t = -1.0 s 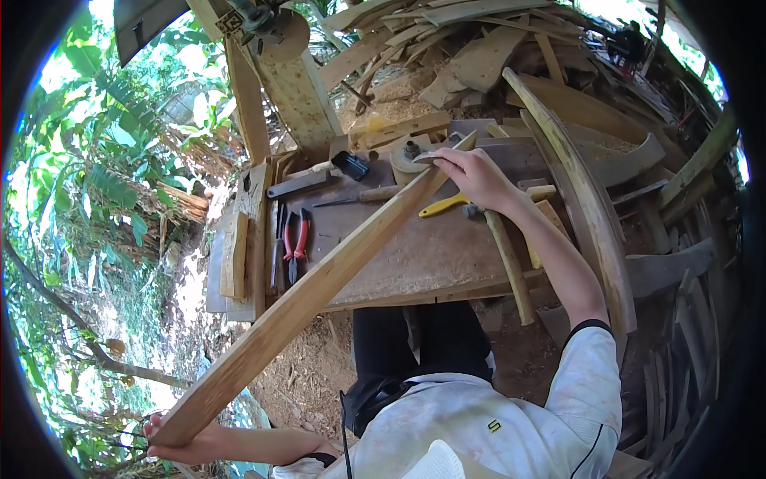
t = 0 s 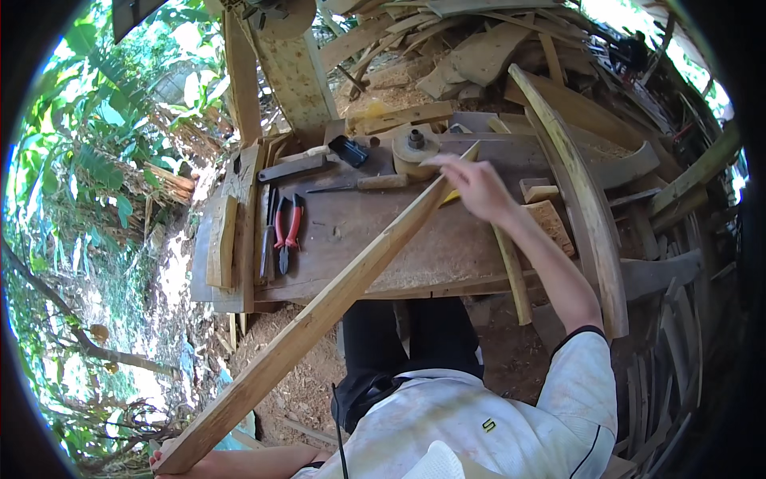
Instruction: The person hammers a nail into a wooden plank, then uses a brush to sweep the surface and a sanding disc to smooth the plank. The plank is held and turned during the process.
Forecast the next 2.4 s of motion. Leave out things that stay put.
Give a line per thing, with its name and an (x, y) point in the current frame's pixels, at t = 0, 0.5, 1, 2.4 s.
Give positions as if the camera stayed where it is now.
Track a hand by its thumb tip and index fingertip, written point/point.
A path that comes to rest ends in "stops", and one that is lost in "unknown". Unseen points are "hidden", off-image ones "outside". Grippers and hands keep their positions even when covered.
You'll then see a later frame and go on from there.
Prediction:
long wooden plank: (330, 302) (328, 300) (333, 294) (391, 237)
small sanding disc: (431, 163) (464, 143) (440, 151) (449, 252)
left hand: (155, 474)/(142, 447) (151, 471)/(139, 444) (149, 461)/(139, 435) (259, 351)/(270, 339)
right hand: (449, 168)/(440, 157) (465, 141)/(463, 137) (444, 164)/(442, 160) (458, 265)/(453, 251)

